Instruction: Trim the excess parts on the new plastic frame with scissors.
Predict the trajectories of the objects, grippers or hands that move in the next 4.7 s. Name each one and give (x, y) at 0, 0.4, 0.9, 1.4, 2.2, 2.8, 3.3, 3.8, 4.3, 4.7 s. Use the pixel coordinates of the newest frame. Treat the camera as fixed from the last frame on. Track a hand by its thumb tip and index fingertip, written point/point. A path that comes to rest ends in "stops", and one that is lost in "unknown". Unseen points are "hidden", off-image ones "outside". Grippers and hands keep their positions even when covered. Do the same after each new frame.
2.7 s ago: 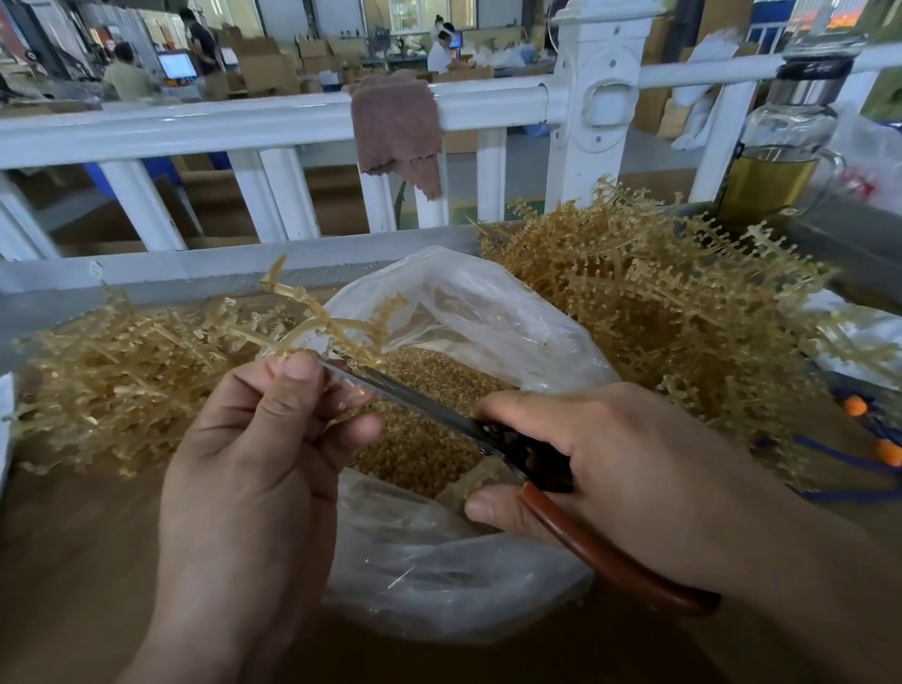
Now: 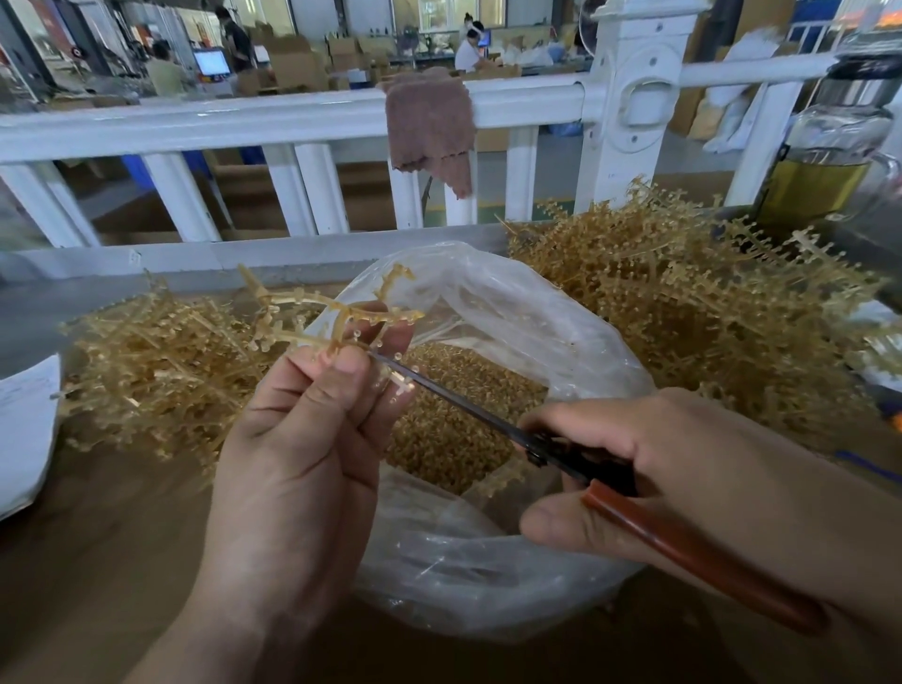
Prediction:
red-handled scissors: (561, 457) (544, 451) (537, 446) (542, 444) stops
left hand: (356, 359)/(347, 362) (361, 360)/(354, 372) (350, 371)/(344, 362) (353, 368)/(351, 360) (356, 358)/(340, 374) (356, 359)/(340, 382) (357, 358)/(346, 372) (359, 359)/(346, 372) (369, 370)/(351, 385) (373, 369)/(354, 384)
right hand: (562, 583)/(549, 512) (504, 529)/(511, 437) (493, 510)/(499, 426) (506, 494)/(517, 435) (500, 483)/(517, 444) (501, 481)/(511, 445) (505, 481)/(520, 448) (505, 484)/(520, 446) (506, 491)/(518, 440) (510, 485)/(516, 434)

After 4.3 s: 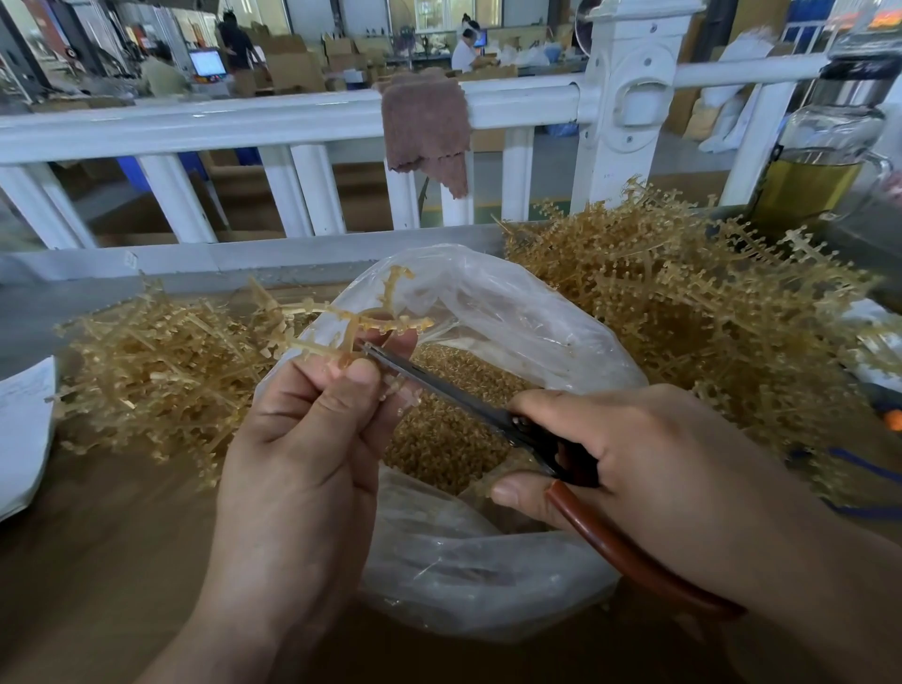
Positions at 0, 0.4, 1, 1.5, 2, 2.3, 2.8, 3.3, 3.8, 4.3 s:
amber branched plastic frame: (347, 322) (348, 320) (350, 323) (398, 335) (393, 336) (378, 338) (399, 349) stops
left hand: (364, 371)/(346, 387) (368, 370)/(349, 385) (369, 372)/(350, 384) (395, 390)/(375, 373) (362, 365)/(370, 370) (354, 364)/(353, 387) (362, 369)/(357, 388) (368, 360)/(361, 391) (355, 369)/(355, 394) (358, 366)/(361, 388)
right hand: (500, 491)/(513, 440) (504, 484)/(511, 434) (499, 495)/(525, 459) (487, 475)/(527, 454) (495, 482)/(516, 444) (505, 499)/(502, 425) (498, 485)/(506, 430) (500, 486)/(504, 420) (488, 483)/(493, 432) (487, 478)/(498, 442)

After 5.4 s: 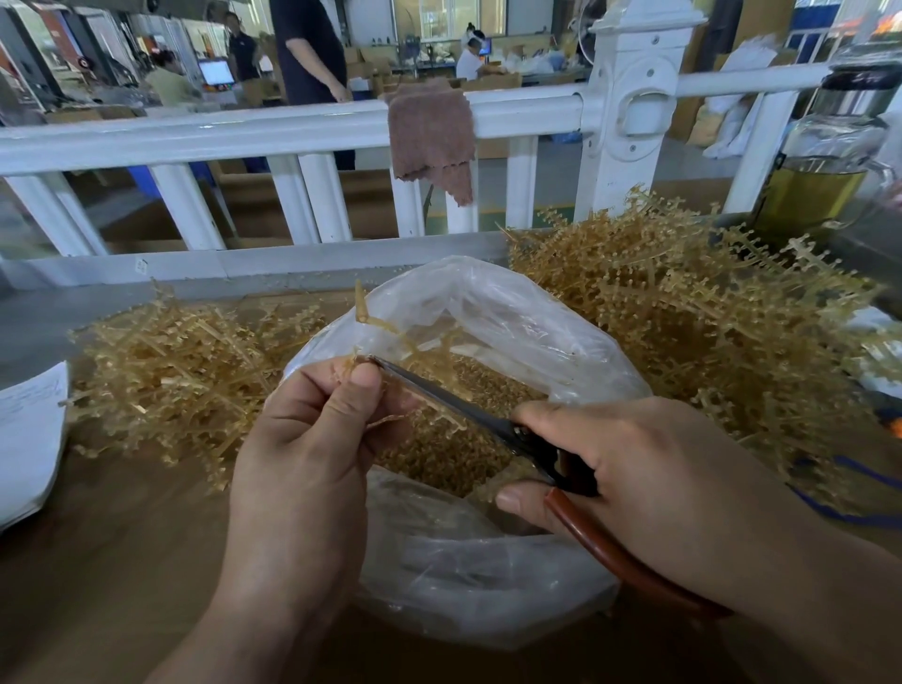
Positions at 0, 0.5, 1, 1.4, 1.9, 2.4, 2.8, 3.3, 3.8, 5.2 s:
red-handled scissors: (537, 450) (541, 450) (546, 451) (543, 451) (538, 454) (539, 446) (533, 453) (530, 449) (534, 451) (664, 327)
amber branched plastic frame: (409, 361) (415, 368) (425, 367) (423, 378) (424, 414) (424, 414) (424, 414) (424, 414) (424, 414) (511, 387)
left hand: (364, 368)/(380, 392) (375, 369)/(380, 390) (375, 369)/(391, 390) (367, 374)/(369, 364) (359, 370)/(365, 382) (356, 371)/(360, 376) (355, 372)/(357, 386) (370, 371)/(369, 392) (378, 374)/(383, 398) (488, 448)/(464, 403)
right hand: (501, 495)/(505, 436) (506, 491)/(508, 431) (511, 487)/(520, 452) (506, 491)/(520, 457) (508, 501)/(518, 453) (505, 489)/(507, 435) (504, 502)/(500, 434) (494, 498)/(489, 425) (498, 486)/(512, 448) (581, 365)/(607, 286)

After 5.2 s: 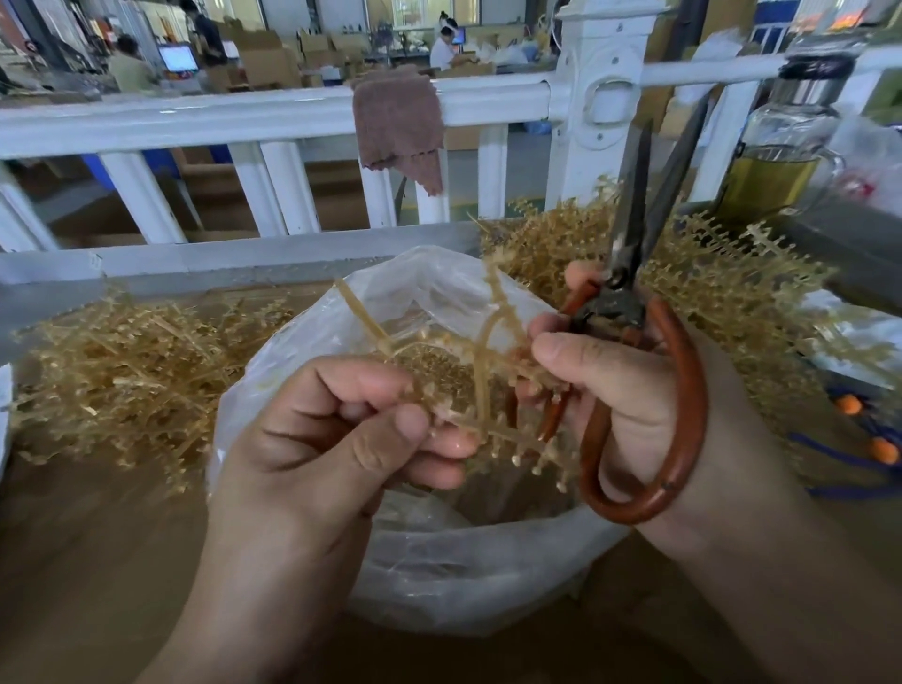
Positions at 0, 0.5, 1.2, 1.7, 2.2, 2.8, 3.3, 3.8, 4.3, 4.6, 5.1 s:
red-handled scissors: (620, 310) (583, 325) (523, 375) (494, 422) (502, 424) (482, 446) (481, 442) (485, 437) (485, 440) stops
amber branched plastic frame: (468, 374) (503, 464) (277, 353) (254, 365) (180, 362) (162, 363) (174, 361) (174, 358) (169, 362) (171, 364) (177, 365)
right hand: (540, 350)/(566, 272) (544, 415)/(512, 307) (473, 390)/(459, 333) (432, 456)/(425, 378) (458, 486)/(452, 391) (442, 522)/(452, 423) (445, 504)/(462, 419) (449, 498)/(462, 417) (452, 497)/(459, 405) (452, 497)/(470, 409) (451, 500)/(459, 422)

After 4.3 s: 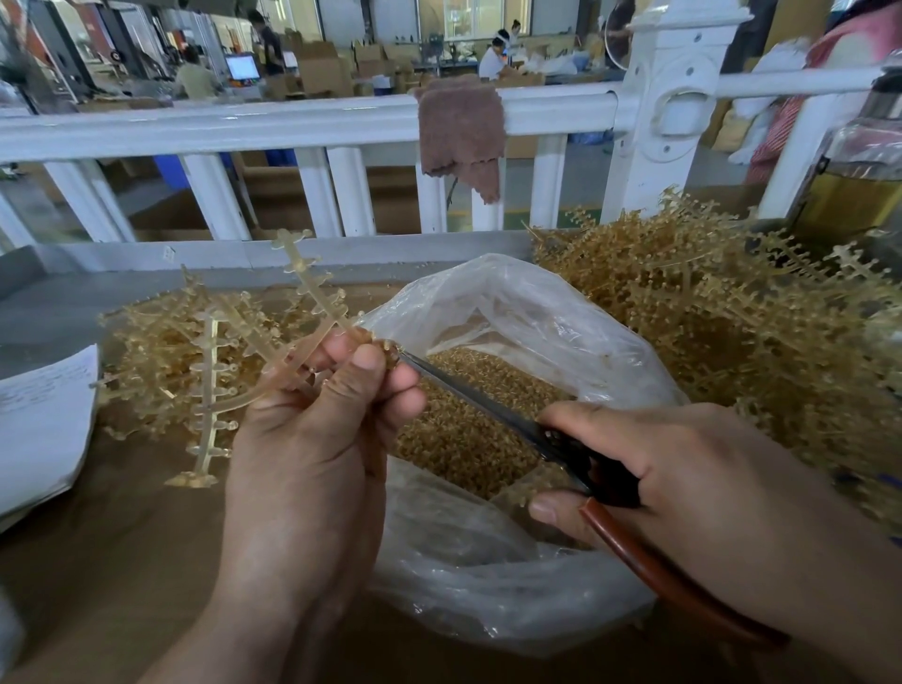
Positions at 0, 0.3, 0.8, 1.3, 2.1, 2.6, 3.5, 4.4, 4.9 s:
amber branched plastic frame: (268, 353) (269, 354) (272, 356) (277, 356) (275, 356) (277, 353) (282, 349) (285, 347) (292, 346)
left hand: (373, 353)/(367, 357) (374, 353)/(367, 355) (376, 355)/(371, 360) (377, 356)/(372, 361) (376, 357)/(376, 362) (384, 357)/(384, 365) (394, 361)/(387, 369) (397, 364)/(384, 363) (404, 367)/(394, 361)
right hand: (540, 511)/(535, 416) (544, 510)/(544, 420) (540, 513)/(531, 432) (543, 511)/(544, 453) (544, 509)/(532, 429) (533, 498)/(535, 430) (546, 488)/(548, 426) (546, 499)/(534, 417) (549, 500)/(529, 421)

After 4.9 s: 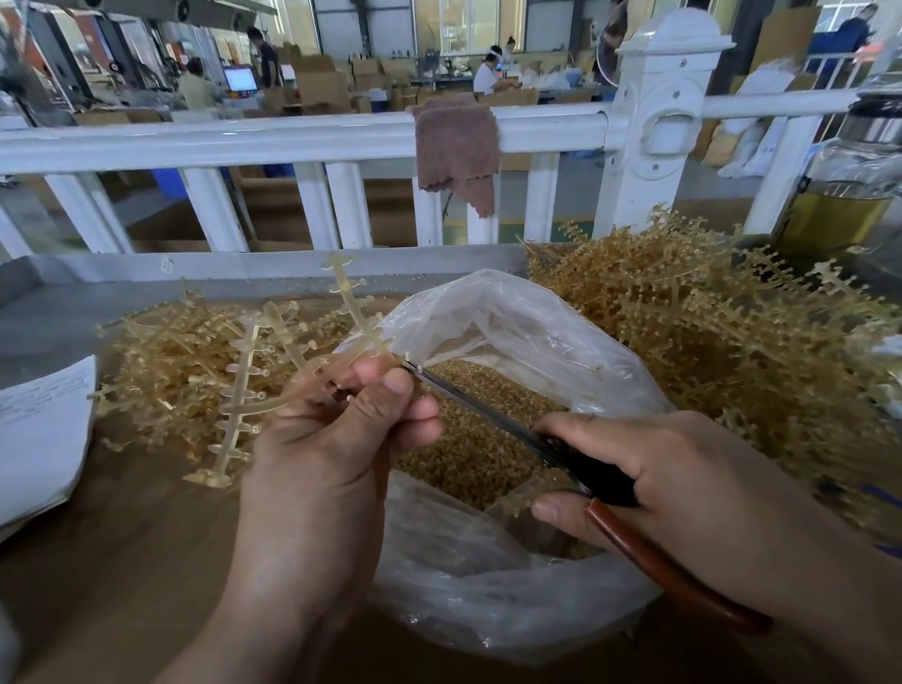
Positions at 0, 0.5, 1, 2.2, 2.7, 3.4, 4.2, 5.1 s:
red-handled scissors: (569, 460) (564, 460) (565, 462) (544, 470) (545, 469) (552, 473) (540, 471) (551, 473)
amber branched plastic frame: (293, 361) (297, 366) (297, 365) (296, 372) (299, 373) (299, 371) (280, 375) (288, 373)
left hand: (401, 381)/(392, 375) (396, 381)/(393, 382) (394, 378)/(390, 379) (385, 370)/(401, 374) (391, 370)/(403, 374) (391, 372)/(406, 372) (380, 361)/(380, 364) (383, 371)/(389, 364)
right hand: (540, 510)/(522, 433) (538, 504)/(540, 423) (536, 500)/(535, 434) (515, 507)/(510, 457) (510, 508)/(503, 440) (513, 510)/(526, 479) (504, 516)/(504, 460) (514, 505)/(509, 449)

